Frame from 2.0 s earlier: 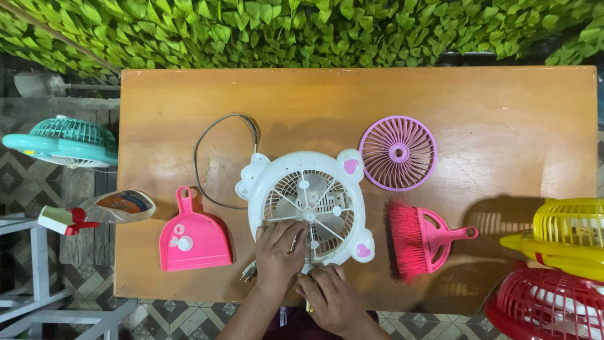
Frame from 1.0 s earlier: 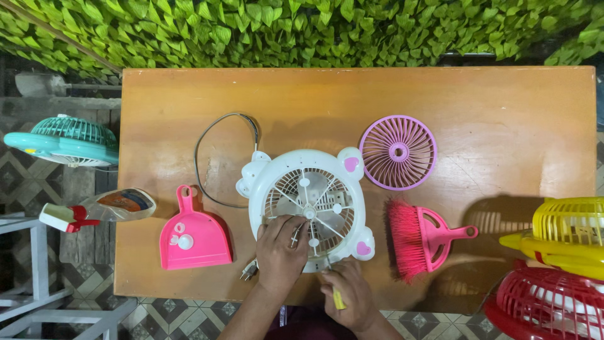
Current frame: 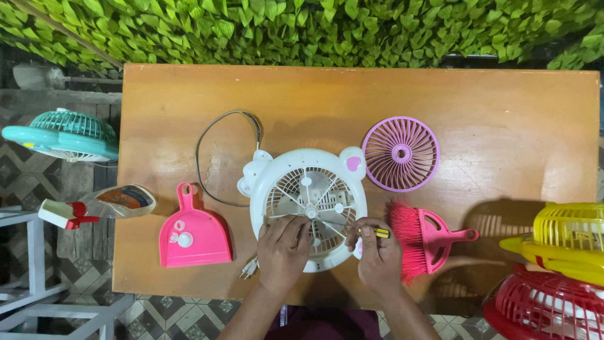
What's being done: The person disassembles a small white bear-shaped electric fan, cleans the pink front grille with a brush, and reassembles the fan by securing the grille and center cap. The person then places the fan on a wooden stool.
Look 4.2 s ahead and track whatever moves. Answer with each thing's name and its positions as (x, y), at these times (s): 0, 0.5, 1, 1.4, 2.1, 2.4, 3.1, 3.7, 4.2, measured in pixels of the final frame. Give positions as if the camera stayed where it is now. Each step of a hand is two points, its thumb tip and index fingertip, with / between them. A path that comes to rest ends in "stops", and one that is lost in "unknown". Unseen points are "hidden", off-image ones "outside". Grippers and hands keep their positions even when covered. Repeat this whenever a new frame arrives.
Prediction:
yellow and black screwdriver: (361, 229) (360, 229) (359, 228) (359, 231) (357, 240) (358, 240) (358, 240) (357, 241) (370, 221)
right hand: (365, 227)/(355, 227) (363, 227)/(355, 225) (363, 226)/(354, 226) (360, 231)/(352, 229) (357, 241)/(350, 237) (357, 241)/(350, 237) (358, 241)/(350, 238) (358, 243)/(351, 238) (368, 220)/(363, 218)

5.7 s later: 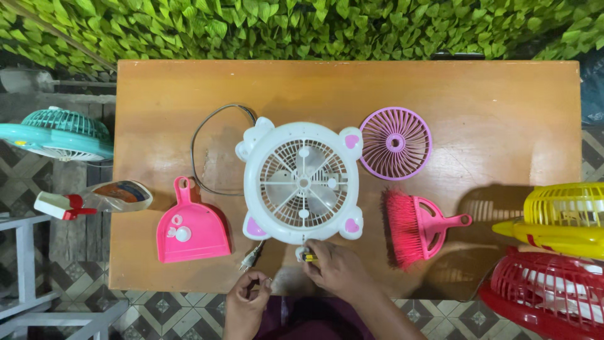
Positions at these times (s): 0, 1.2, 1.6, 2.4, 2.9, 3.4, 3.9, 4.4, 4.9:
yellow and black screwdriver: (311, 257) (363, 249) stops
small white plastic hub piece: (301, 253) (308, 255) (305, 268) (317, 248) (303, 247) (298, 252) (299, 252) (297, 249) (294, 249)
left hand: (268, 282)/(267, 281) (284, 271)/(283, 271) (289, 272)/(285, 265) (286, 246)/(287, 237) (289, 253)/(289, 244) (289, 252)/(290, 244) (291, 252)/(291, 244) (288, 248)/(292, 248) (284, 250)/(290, 250)
right hand: (306, 261)/(311, 241) (316, 266)/(313, 249) (305, 276)/(306, 261) (315, 254)/(317, 240) (306, 255)/(304, 240) (302, 258)/(298, 245) (303, 258)/(299, 245) (297, 256)/(294, 244) (296, 255)/(291, 243)

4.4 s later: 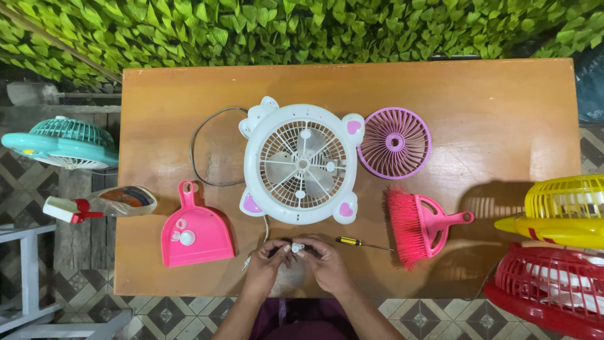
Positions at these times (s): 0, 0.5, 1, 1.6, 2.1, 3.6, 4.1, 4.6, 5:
small white plastic hub piece: (297, 247) (294, 247) (294, 248) (272, 250) (223, 262) (301, 261) stops
left hand: (288, 247)/(292, 247) (284, 249)/(290, 249) (285, 248)/(290, 248) (264, 253)/(271, 247) (223, 270)/(222, 257) (302, 271)/(299, 255) stops
right hand: (298, 254)/(294, 243) (296, 253)/(291, 242) (296, 253)/(291, 242) (278, 255)/(273, 244) (231, 244)/(225, 234) (315, 262)/(309, 257) (315, 263)/(313, 261) (313, 264)/(313, 258) (316, 271)/(312, 258)

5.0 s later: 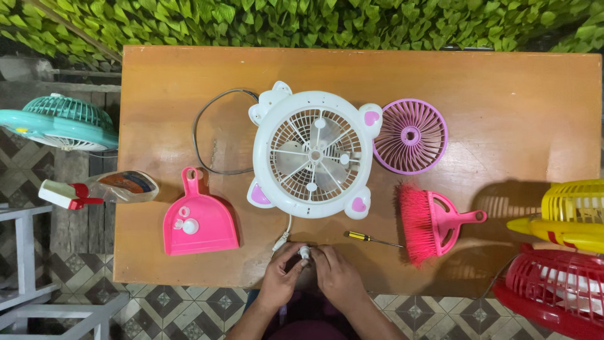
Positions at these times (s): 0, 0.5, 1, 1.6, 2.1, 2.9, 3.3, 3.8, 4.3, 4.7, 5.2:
small white plastic hub piece: (305, 252) (305, 256) (305, 255) (306, 256) (328, 250) (319, 153) (319, 153) (319, 154) (320, 158) (322, 173) (322, 173)
left hand: (306, 262)/(305, 246) (305, 267)/(307, 252) (305, 266)/(308, 251) (305, 266)/(303, 249) (292, 246)/(290, 227) (311, 255)/(313, 251) (314, 253)/(313, 253) (312, 253)/(311, 252) (313, 254)/(311, 252) (315, 220)/(301, 202) (359, 217)/(316, 190)
right hand: (318, 263)/(314, 250) (318, 264)/(316, 256) (314, 255)/(314, 255) (308, 269)/(313, 254) (332, 257)/(335, 247) (321, 158)/(324, 148) (321, 160)/(324, 151) (322, 163)/(324, 152) (324, 168)/(327, 159) (344, 177)/(345, 153) (379, 248)/(377, 225)

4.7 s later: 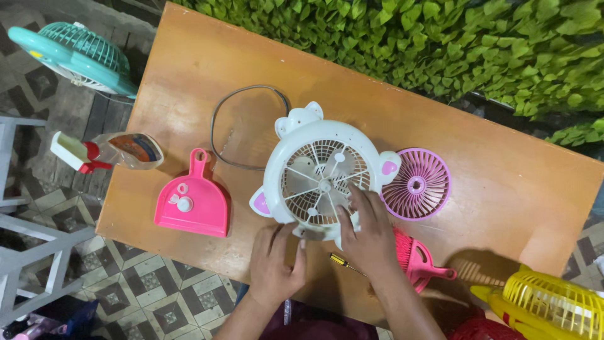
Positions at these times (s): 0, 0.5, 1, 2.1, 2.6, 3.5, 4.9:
white bear-shaped fan: (323, 179) (326, 183) (322, 196) stops
yellow and black screwdriver: (346, 264) (346, 262) (384, 284) (337, 209) (337, 208) (342, 204) (351, 215)
left hand: (301, 244)/(292, 223) (343, 250)/(311, 212) (308, 257)/(304, 223) (307, 254)/(295, 218) (306, 254)/(294, 218) (308, 221)/(317, 194) (309, 217)/(318, 194)
right hand: (342, 212)/(350, 189) (352, 279)/(356, 258) (380, 285)/(389, 273) (333, 216)/(340, 201) (335, 216)/(341, 201) (340, 210)/(346, 198) (350, 221)/(356, 208)

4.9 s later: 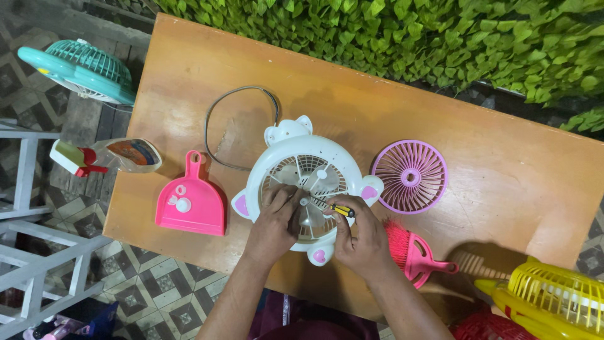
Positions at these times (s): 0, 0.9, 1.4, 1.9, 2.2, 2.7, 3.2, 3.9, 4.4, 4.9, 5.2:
white bear-shaped fan: (306, 194) (305, 193) (303, 194) (305, 192) (304, 191) (307, 190) (306, 203) (306, 209) stops
left hand: (298, 213)/(305, 189) (298, 213)/(304, 188) (297, 215)/(303, 194) (303, 214)/(305, 187) (304, 213)/(292, 174) (267, 204)/(240, 174) (268, 222)/(254, 196) (272, 239)/(265, 223) (272, 238)/(266, 227) stops
right hand: (334, 214)/(339, 201) (333, 209)/(334, 197) (295, 213)/(316, 213) (293, 205)/(281, 153) (294, 213)/(283, 164) (292, 209)/(274, 158) (310, 214)/(294, 161) (322, 236)/(325, 196) (318, 240)/(321, 204) stops

